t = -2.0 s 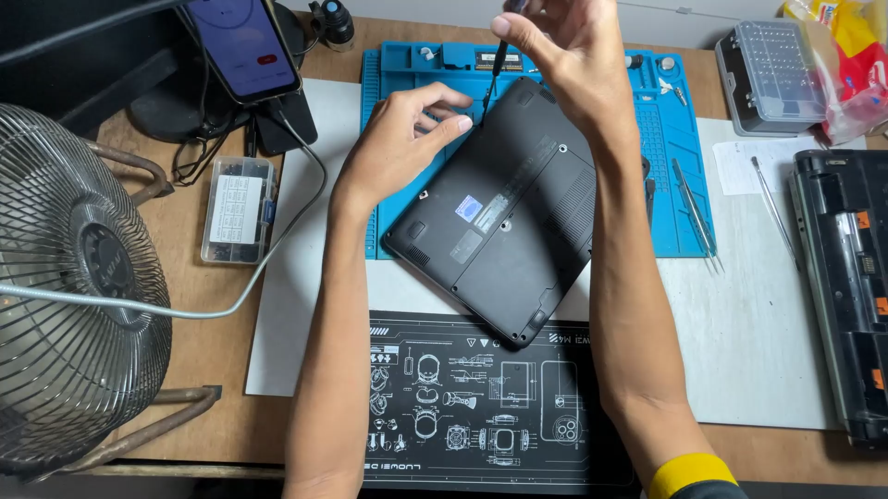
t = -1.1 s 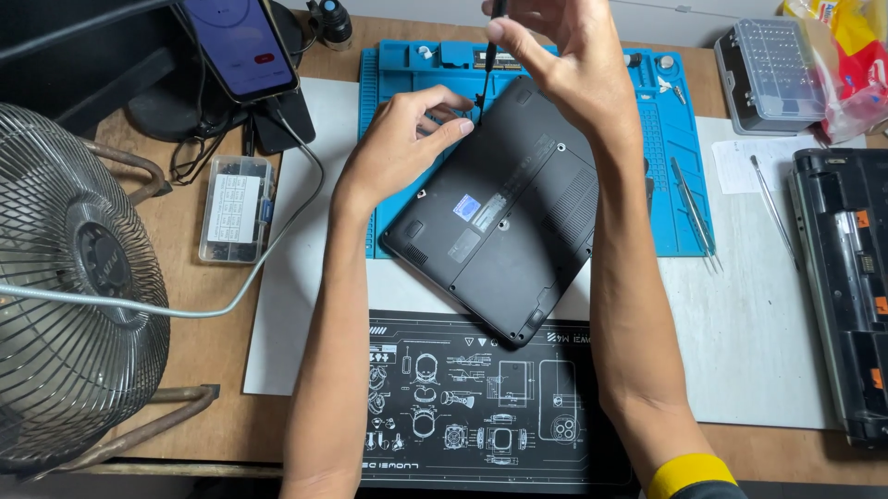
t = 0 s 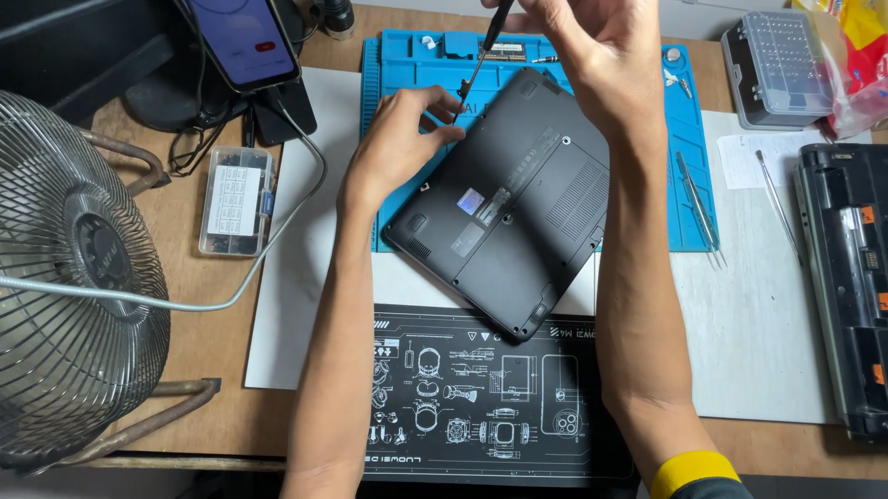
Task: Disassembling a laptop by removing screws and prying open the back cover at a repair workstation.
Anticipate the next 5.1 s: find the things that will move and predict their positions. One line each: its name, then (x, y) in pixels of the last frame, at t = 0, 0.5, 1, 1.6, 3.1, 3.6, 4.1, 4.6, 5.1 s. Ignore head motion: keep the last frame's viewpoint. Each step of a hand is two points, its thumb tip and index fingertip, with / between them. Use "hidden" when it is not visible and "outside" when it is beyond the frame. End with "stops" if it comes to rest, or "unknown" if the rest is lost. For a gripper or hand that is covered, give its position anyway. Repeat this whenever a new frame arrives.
black precision screwdriver with blue cap: (490, 39) (581, 84) (665, 206) (674, 243) (662, 236) (658, 226) (660, 228) (657, 213) (727, 146)
left hand: (464, 131)/(462, 119) (552, 161)/(543, 162) (595, 257)/(589, 264) (586, 266)/(579, 273) (658, 264)/(654, 262) (642, 246)/(633, 250) (638, 245)/(646, 264) (648, 235)/(652, 238) (620, 157)/(631, 127)
right hand: outside (622, 43)/(658, 11) (694, 204)/(727, 150) (690, 269)/(698, 230) (657, 227)/(738, 243) (665, 239)/(684, 216) (659, 236)/(679, 237) (669, 210)/(678, 203) (765, 115)/(780, 105)

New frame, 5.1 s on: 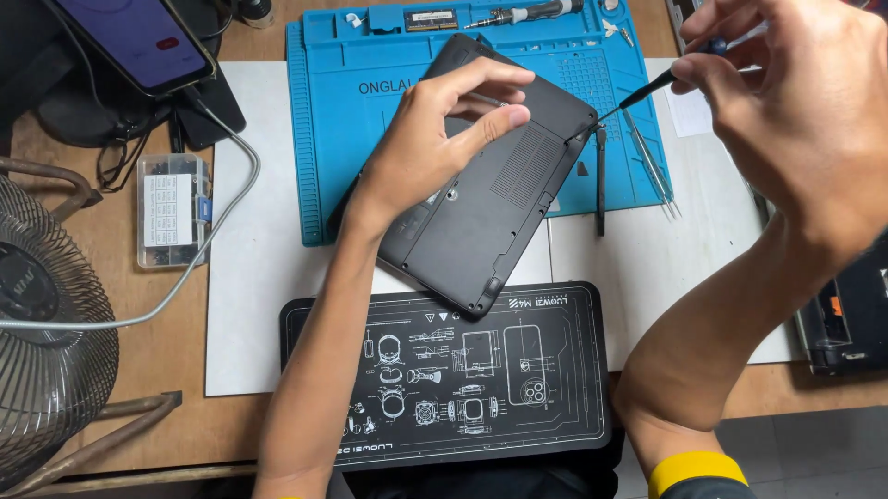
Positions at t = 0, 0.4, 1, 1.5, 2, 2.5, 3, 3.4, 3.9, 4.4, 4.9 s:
black precision screwdriver with blue cap: (647, 90) (644, 81) (635, 83) (628, 71) (630, 70) (633, 61) stops
left hand: (527, 114)/(537, 81) (492, 89)/(505, 65) (457, 69)/(469, 44) (532, 117)/(546, 99) (521, 107)/(535, 91) (506, 98)/(520, 79) (504, 97)/(519, 78) (497, 93)/(513, 74) (488, 88)/(501, 70) stops
right hand: (680, 52)/(690, 39) (677, 32)/(693, 26) (639, 46)/(692, 29) (644, 43)/(648, 26) (651, 21)/(652, 2) (651, 3)/(682, 10) (655, 5)/(657, 15) (643, 19)/outside (626, 38)/(645, 8) (619, 36)/(641, 21) (620, 38)/(639, 27)

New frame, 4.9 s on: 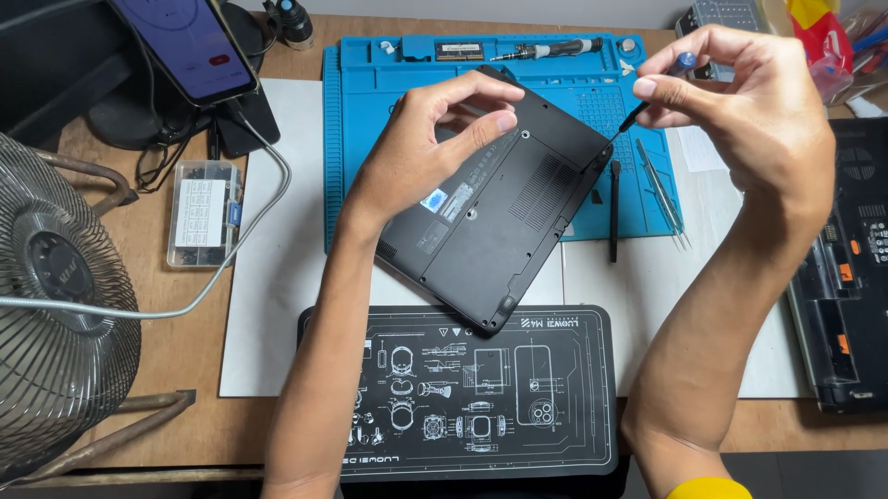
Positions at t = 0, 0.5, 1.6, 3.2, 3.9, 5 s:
black precision screwdriver with blue cap: (645, 103) (640, 94) (652, 65) (630, 69) (423, 233) (415, 249)
left hand: (512, 117)/(527, 101) (508, 116)/(521, 101) (526, 155)/(520, 159) (509, 143)/(505, 152) (414, 249)/(430, 234) (418, 263)/(433, 262)
right hand: (637, 80)/(655, 71) (639, 83)/(644, 49) outside outside (415, 243)/(433, 205) (415, 268)/(421, 246)

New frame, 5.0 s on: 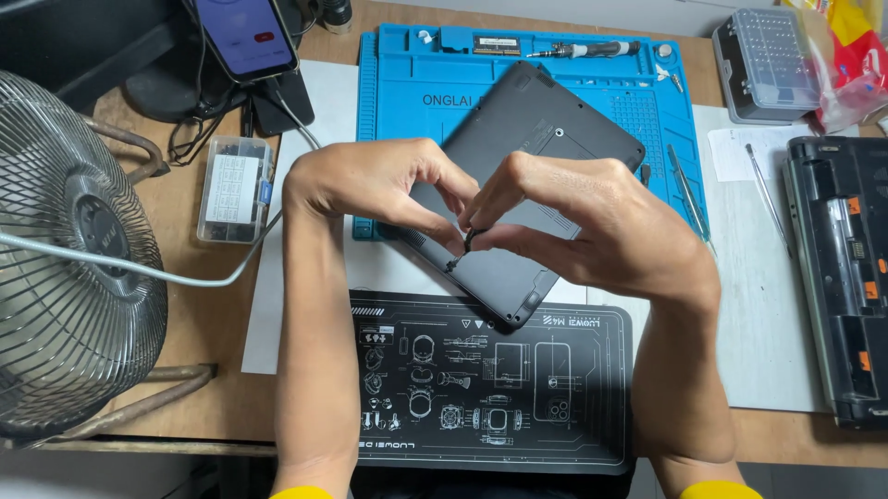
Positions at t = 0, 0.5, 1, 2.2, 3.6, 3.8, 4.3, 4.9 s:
black precision screwdriver with blue cap: (469, 238) (478, 239) (480, 238) (488, 232) (476, 200) (434, 94) (408, 97) (408, 96)
left hand: (467, 253)/(479, 253) (479, 241)/(485, 258) (477, 244)/(487, 260) (482, 245)/(486, 263) (471, 217)/(480, 222) (446, 108)/(457, 110) (413, 99)/(428, 107) (409, 98)/(428, 99)
right hand: (475, 256)/(483, 234) (478, 245)/(462, 234) (482, 238)/(468, 237) (491, 250)/(475, 230) (468, 215)/(471, 154) (504, 173)/(526, 82) (514, 157)/(531, 85) (516, 160)/(528, 107)

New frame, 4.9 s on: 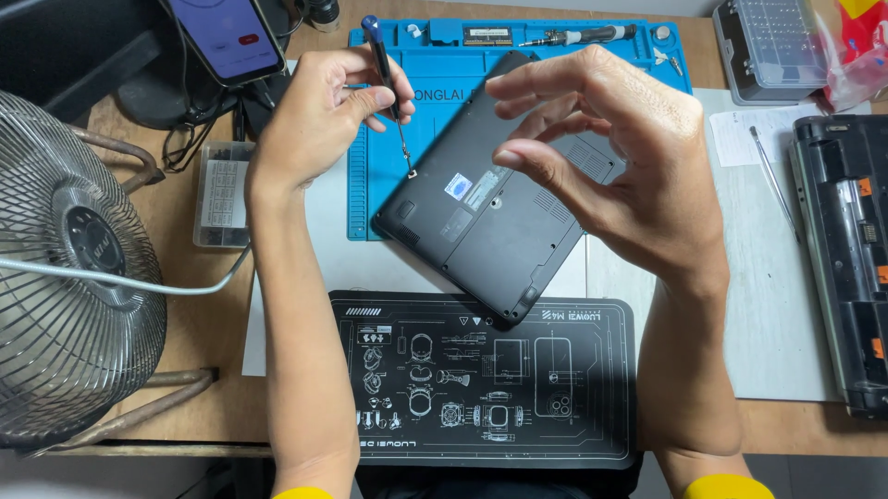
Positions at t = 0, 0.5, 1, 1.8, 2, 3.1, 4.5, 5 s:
black precision screwdriver with blue cap: (390, 91) (404, 107) (418, 114) (420, 105) (421, 103) (448, 127) (448, 103) (446, 102)
left hand: (391, 94)/(410, 94) (422, 114)/(387, 111) (449, 135)/(408, 123) (438, 125)/(450, 106) (446, 122)/(430, 117) (468, 166)/(416, 136) (404, 136)/(421, 124) (402, 137)/(417, 127)
right hand: (491, 154)/(500, 99) (475, 161)/(478, 105) (424, 131)/(417, 86) (432, 127)/(421, 57) (434, 128)/(423, 58) (418, 138)/(422, 124) (445, 101)/(478, 68) (445, 103)/(480, 67)

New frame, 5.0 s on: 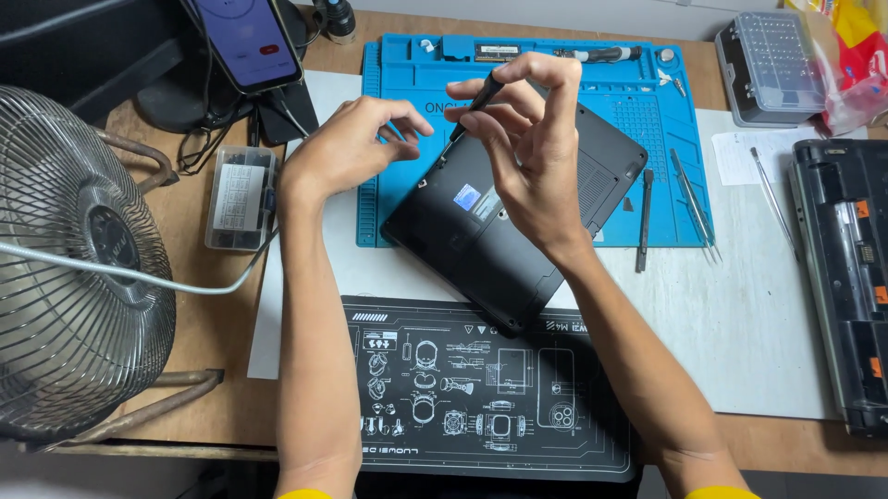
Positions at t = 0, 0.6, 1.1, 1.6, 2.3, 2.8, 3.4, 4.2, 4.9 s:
black precision screwdriver with blue cap: (468, 116) (459, 131) (455, 135) (449, 130) (447, 132) (467, 112) (555, 72) (649, 60) (746, 88)
left hand: (417, 147)/(431, 138) (445, 159)/(459, 155) (447, 157)/(457, 162) (445, 152)/(456, 159) (461, 175)/(429, 153) (428, 182)/(436, 151) (448, 149)/(448, 150) (493, 118)/(483, 123) (505, 133)/(513, 79)
right hand: (466, 117)/(502, 84) (442, 137)/(484, 105) (442, 143)/(476, 109) (449, 136)/(467, 106) (443, 141)/(460, 106) (475, 113)/(507, 72) (578, 57)/(668, 18) (700, 34)/outside (827, 16)/(877, 5)

